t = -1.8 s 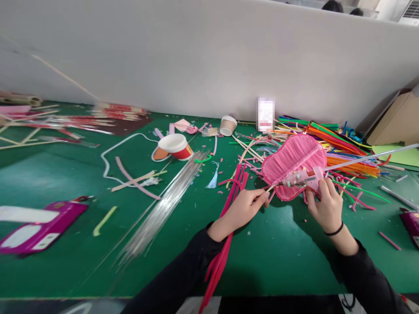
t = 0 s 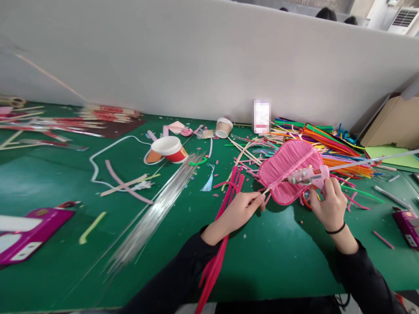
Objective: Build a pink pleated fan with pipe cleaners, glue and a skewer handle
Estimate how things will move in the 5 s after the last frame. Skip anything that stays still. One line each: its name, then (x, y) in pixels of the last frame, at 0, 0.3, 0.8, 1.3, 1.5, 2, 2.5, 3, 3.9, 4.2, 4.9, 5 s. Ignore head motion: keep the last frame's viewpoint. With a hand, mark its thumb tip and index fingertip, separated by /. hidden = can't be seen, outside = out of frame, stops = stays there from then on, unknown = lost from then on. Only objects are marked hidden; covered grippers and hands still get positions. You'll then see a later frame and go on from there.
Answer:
pink pleated fan with skewer handle: (290, 172) (291, 173) (292, 173) (292, 172) (291, 172) (291, 172) (291, 172) (291, 172) (290, 170) (284, 161) (247, 131) (243, 126)
pink hot glue gun: (313, 176) (310, 177) (309, 177) (308, 177) (310, 177) (309, 177) (312, 176) (314, 176) (314, 172) (297, 186) (304, 202) (305, 200)
left hand: (267, 195)/(264, 212) (268, 196)/(264, 213) (267, 196)/(264, 213) (266, 196)/(264, 213) (266, 196)/(264, 213) (266, 196)/(264, 213) (266, 196)/(264, 213) (267, 196)/(264, 213) (266, 194)/(263, 211) (262, 188)/(260, 205) (233, 168)/(239, 182) (230, 167)/(237, 180)
right hand: (314, 185)/(316, 186) (310, 186)/(312, 184) (307, 186)/(311, 185) (309, 186)/(312, 184) (310, 186)/(313, 185) (311, 186)/(312, 187) (315, 185)/(316, 186) (316, 185)/(317, 183) (318, 186)/(318, 186) (301, 199)/(306, 205) (308, 213)/(304, 206) (311, 206)/(306, 205)

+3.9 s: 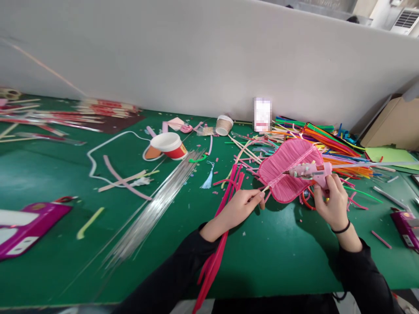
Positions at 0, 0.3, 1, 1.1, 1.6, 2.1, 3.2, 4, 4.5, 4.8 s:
pink pleated fan with skewer handle: (291, 169) (285, 160) (248, 129) (243, 124) (232, 121) (239, 126) (279, 251) stops
pink hot glue gun: (315, 172) (298, 185) (304, 199) (305, 197) (305, 187) stops
dark pink pipe cleaner: hidden hidden hidden hidden hidden (239, 241) (311, 235) (307, 239) (307, 241) (310, 241)
left hand: (266, 193)/(263, 210) (262, 187)/(260, 203) (234, 166)/(239, 180) (231, 164)/(237, 178) (224, 161)/(232, 175) (229, 162)/(237, 175) (227, 248)/(228, 238) (241, 246)/(243, 226) (234, 250)/(238, 232) (238, 268)/(253, 245)
right hand: (318, 186)/(318, 186) (301, 198)/(306, 204) (307, 212)/(304, 205) (310, 205)/(305, 205) (303, 191)/(305, 185) (231, 200)/(242, 211) (319, 234)/(323, 229) (314, 234)/(317, 229) (311, 235)/(316, 231) (309, 239)/(316, 235)

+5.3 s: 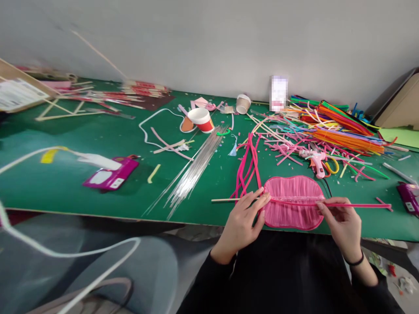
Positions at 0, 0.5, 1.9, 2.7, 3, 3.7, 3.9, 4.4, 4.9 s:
dark pink pipe cleaner: (326, 204) (319, 196) (315, 197) (311, 198) stops
left hand: (262, 210)/(273, 197) (263, 211)/(273, 196) (286, 218)/(296, 200) (293, 218)/(305, 200) (298, 219)/(311, 201) (299, 219)/(309, 203) (299, 218)/(309, 204) (305, 220)/(315, 204) (306, 222)/(315, 205)
right hand: (320, 205)/(325, 203) (317, 194)/(322, 194) (340, 193)/(346, 189) (326, 199)/(314, 191) (328, 198)/(316, 192) (327, 200)/(316, 197) (329, 199)/(321, 194) (323, 206)/(316, 197) (323, 207)/(315, 198)

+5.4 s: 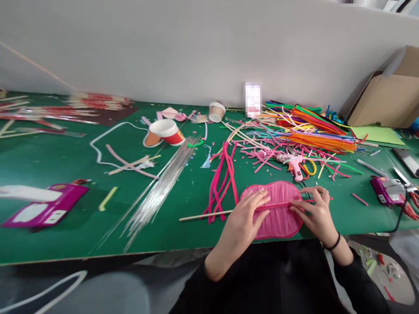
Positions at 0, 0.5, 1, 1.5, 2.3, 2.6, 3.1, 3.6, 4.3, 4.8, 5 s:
left hand: (268, 211)/(269, 197) (278, 205)/(282, 190) (278, 204)/(282, 191) (278, 204)/(282, 191) (278, 205)/(282, 190) (257, 207)/(259, 184) (240, 209)/(240, 192) stops
right hand: (294, 205)/(291, 203) (288, 204)/(287, 204) (289, 203)/(288, 202) (292, 203)/(291, 203) (297, 203)/(297, 203) (288, 206)/(287, 201) (280, 205)/(280, 205) (273, 205)/(274, 205) (262, 206)/(264, 207) stops

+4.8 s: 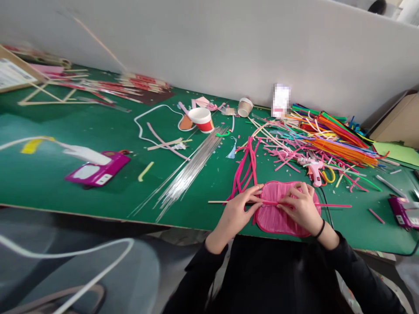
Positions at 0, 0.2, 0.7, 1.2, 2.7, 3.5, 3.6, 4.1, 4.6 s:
left hand: (261, 202)/(263, 186) (262, 201)/(263, 186) (262, 202)/(264, 186) (262, 202)/(264, 186) (262, 203)/(264, 187) (256, 198)/(259, 187) (256, 197)/(260, 188) stops
right hand: (277, 204)/(278, 204) (277, 204)/(278, 204) (276, 205)/(279, 205) (275, 203)/(277, 204) (269, 201)/(270, 204) (263, 204)/(264, 205) (264, 207)/(264, 201) (272, 205)/(273, 204) (280, 198)/(276, 199)

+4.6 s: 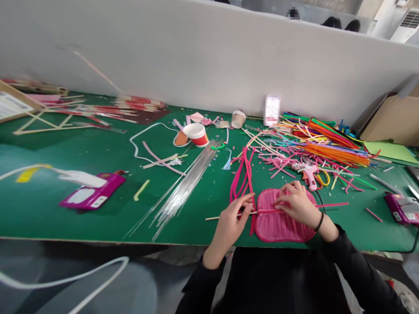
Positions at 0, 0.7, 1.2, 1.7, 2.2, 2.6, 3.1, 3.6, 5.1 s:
pink pleated fan with skewer handle: (286, 215) (286, 215) (284, 219) (284, 213) (274, 141) (273, 140) (274, 152) (272, 151) (246, 132)
dark pink pipe cleaner: (301, 208) (301, 210) (299, 214) (299, 208) (291, 137) (288, 135) (290, 157) (287, 153) (280, 128)
left hand: (251, 204)/(254, 196) (255, 203)/(254, 194) (255, 202)/(255, 193) (250, 198)/(249, 191) (230, 132)/(226, 126) (231, 138)/(226, 131) (231, 139)/(230, 137) (229, 139)/(227, 138) (228, 148)/(228, 150)
right hand: (277, 205)/(274, 206) (313, 185)/(310, 192) (276, 210)/(272, 211) (315, 181)/(313, 182) (307, 182)/(309, 187) (312, 163)/(309, 170) (294, 173)/(299, 185) (298, 171)/(296, 171) (319, 178)/(322, 181)

